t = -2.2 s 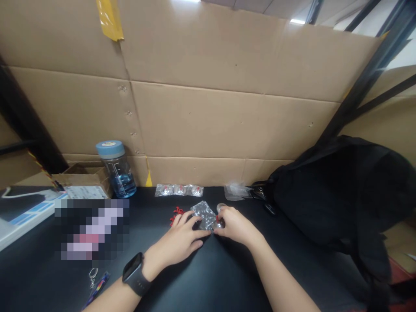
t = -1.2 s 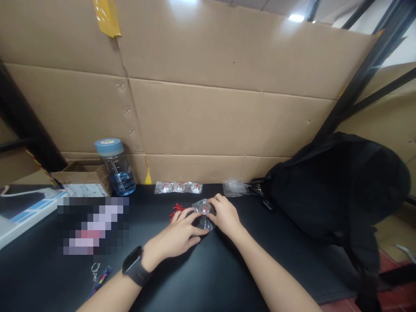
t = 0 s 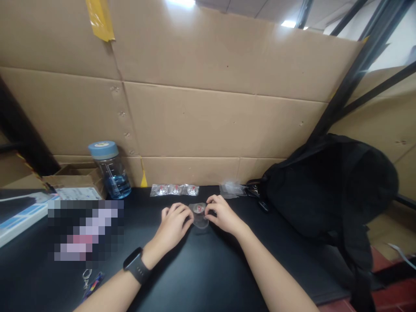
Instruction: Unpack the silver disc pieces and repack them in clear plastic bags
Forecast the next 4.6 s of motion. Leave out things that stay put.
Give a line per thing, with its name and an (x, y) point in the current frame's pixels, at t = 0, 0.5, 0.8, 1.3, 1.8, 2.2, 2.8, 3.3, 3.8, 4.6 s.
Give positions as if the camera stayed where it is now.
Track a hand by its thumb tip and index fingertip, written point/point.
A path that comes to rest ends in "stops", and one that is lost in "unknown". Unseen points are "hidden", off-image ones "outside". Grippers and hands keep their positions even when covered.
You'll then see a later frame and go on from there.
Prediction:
clear plastic bag: (200, 215) (198, 213) (200, 216) (201, 220) (198, 215) (197, 214) (195, 215) (200, 202) (205, 191) (206, 191)
silver disc set with red pegs: (199, 209) (199, 212) (200, 216) (201, 220) (198, 215) (197, 214) (197, 215) (200, 202) (205, 191) (206, 191)
left hand: (191, 219)/(192, 219) (190, 215)/(190, 206) (190, 216)/(192, 210) (194, 223)/(197, 218) (190, 218)/(195, 210) (189, 215)/(192, 205) (188, 219)/(189, 220) (188, 218)/(191, 219) (174, 205)/(177, 205) (171, 211)/(174, 211)
right hand: (207, 217)/(206, 216) (206, 216)/(207, 217) (207, 217)/(210, 219) (207, 227)/(198, 221) (203, 220)/(199, 211) (205, 219)/(200, 209) (205, 217)/(202, 210) (200, 215)/(199, 206) (203, 206)/(205, 194) (208, 224)/(204, 212)

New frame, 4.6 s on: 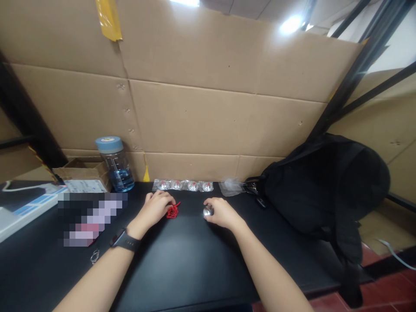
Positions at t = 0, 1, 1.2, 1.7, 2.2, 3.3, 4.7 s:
silver disc: (208, 211) (209, 210) (209, 210) (208, 206) (195, 205) stops
small red peg: hidden (180, 204) (184, 205) (185, 202) (191, 204) stops
left hand: (172, 204)/(175, 205) (182, 204)/(182, 205) (184, 205)/(185, 204) (184, 202)/(184, 203) (189, 205)/(190, 206) stops
right hand: (208, 217)/(204, 206) (209, 213)/(206, 206) (208, 214)/(206, 206) (207, 211)/(205, 205) (193, 215)/(193, 199) (191, 213)/(195, 205) (191, 213)/(194, 202)

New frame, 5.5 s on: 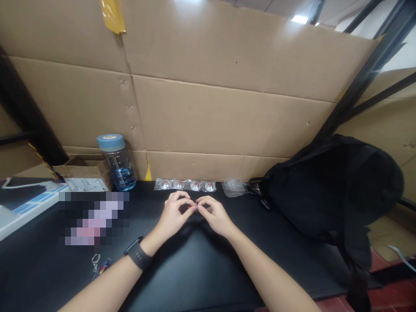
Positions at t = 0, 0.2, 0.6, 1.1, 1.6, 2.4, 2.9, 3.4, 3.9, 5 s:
silver disc: (196, 206) (193, 208) (195, 216) (199, 225) stops
silver disc: hidden hidden hidden (213, 212) (213, 211) (213, 208) (211, 214) (203, 195) (202, 199) (191, 203)
small red peg: (196, 205) (195, 208) (198, 215) (200, 224) (200, 224) (200, 224) (200, 224) (200, 224) (200, 224) hidden
small red peg: hidden hidden hidden (182, 206) (187, 204) (194, 201) (194, 198) (197, 196) (201, 198) (192, 198)
left hand: (195, 206)/(195, 207) (191, 203)/(195, 202) (188, 204)/(192, 200) (181, 205)/(182, 206) (182, 203)/(183, 206) (195, 202)/(194, 203) (194, 200)/(195, 198) (199, 200)/(199, 199) (200, 199)/(201, 199) (193, 200)/(193, 200)
right hand: (198, 207)/(197, 210) (199, 209)/(198, 212) (201, 213)/(201, 215) (213, 224)/(209, 210) (216, 219)/(212, 207) (213, 216)/(210, 201) (214, 227)/(207, 208) (206, 210)/(209, 192) (201, 211)/(205, 201) (199, 223)/(198, 215)

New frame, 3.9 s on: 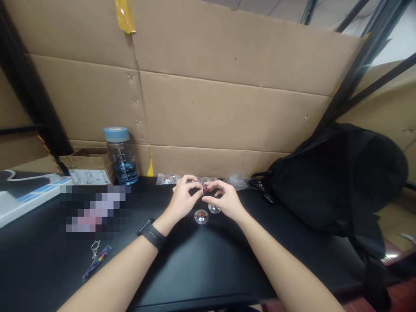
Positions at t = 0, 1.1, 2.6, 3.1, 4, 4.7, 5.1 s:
silver disc: (202, 217) (199, 216) (222, 187) (237, 184) (207, 193) (213, 202) (215, 208)
silver disc: (205, 188) (193, 194) (191, 189) (191, 190) hidden hidden hidden
small red peg: (202, 215) hidden (223, 188) (218, 189) (209, 191) (216, 203) (217, 208)
small red peg: (203, 188) (195, 190) hidden hidden hidden hidden hidden
clear plastic bag: hidden hidden hidden (230, 184) (192, 194) (197, 194) (199, 196)
left hand: (203, 189)/(203, 189) (196, 191)/(195, 192) (201, 190)/(200, 190) (198, 193)/(199, 192) (180, 194)/(191, 191) (192, 202)/(196, 202) (199, 205)/(200, 206)
right hand: (204, 199)/(208, 191) (202, 214)/(201, 206) (221, 195)/(219, 183) (231, 187)/(232, 183) (213, 192)/(213, 183) (211, 216)/(206, 199) (213, 223)/(207, 206)

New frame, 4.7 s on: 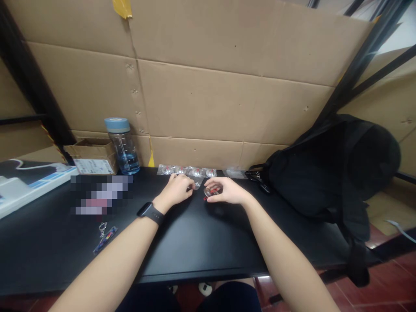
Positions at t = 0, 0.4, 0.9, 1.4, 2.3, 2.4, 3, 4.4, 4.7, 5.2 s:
silver disc: (211, 191) (213, 196) (223, 188) (216, 194) (206, 191) (206, 190) (203, 185) (203, 187) (202, 182) (202, 183)
small red peg: (214, 191) (215, 196) (226, 187) (218, 189) (206, 193) (206, 192) hidden hidden hidden hidden
clear plastic bag: (196, 183) (198, 184) (201, 186) (203, 189) (202, 187) (202, 187) (203, 192) (203, 187) (202, 182) (202, 183)
left hand: (191, 190)/(195, 190) (198, 193)/(199, 194) (204, 200)/(208, 197) (202, 206)/(209, 203) (199, 207)/(206, 205) (198, 205)/(206, 205) (193, 202)/(202, 207) (194, 188)/(200, 187) (195, 189)/(199, 182) (197, 186)/(196, 175)
right hand: (208, 203)/(205, 188) (211, 209)/(206, 194) (222, 198)/(219, 187) (213, 203)/(215, 197) (209, 198)/(209, 187) (208, 195)/(209, 185) (205, 189)/(206, 182) (207, 192)/(202, 186) (208, 186)/(204, 180) (207, 186)/(208, 175)

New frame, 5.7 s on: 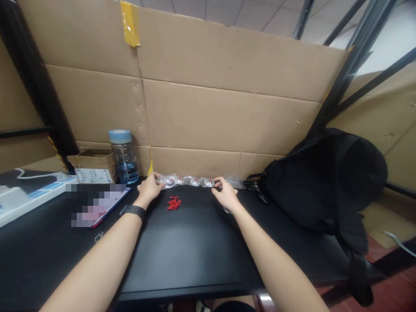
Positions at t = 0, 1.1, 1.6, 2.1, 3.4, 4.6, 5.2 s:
silver disc: (227, 209) (219, 199) (200, 191) (197, 188) (198, 190) (203, 208) (203, 208)
small red peg: hidden hidden (196, 190) (195, 188) (199, 192) (206, 206) (206, 206)
silver disc: hidden hidden hidden hidden hidden (220, 199) (215, 189)
small red peg: hidden hidden hidden hidden hidden (179, 201) (189, 196)
left hand: (165, 183)/(160, 178) (177, 195)/(176, 198) (195, 192)/(196, 190) (196, 190)/(198, 190) (196, 187)/(198, 188) (180, 202)/(183, 201) (187, 193)/(186, 195)
right hand: (213, 189)/(213, 182) (221, 203)/(217, 195) (201, 200)/(201, 187) (197, 198)/(199, 185) (201, 192)/(201, 198) (222, 208)/(217, 198) (215, 197)/(212, 184)

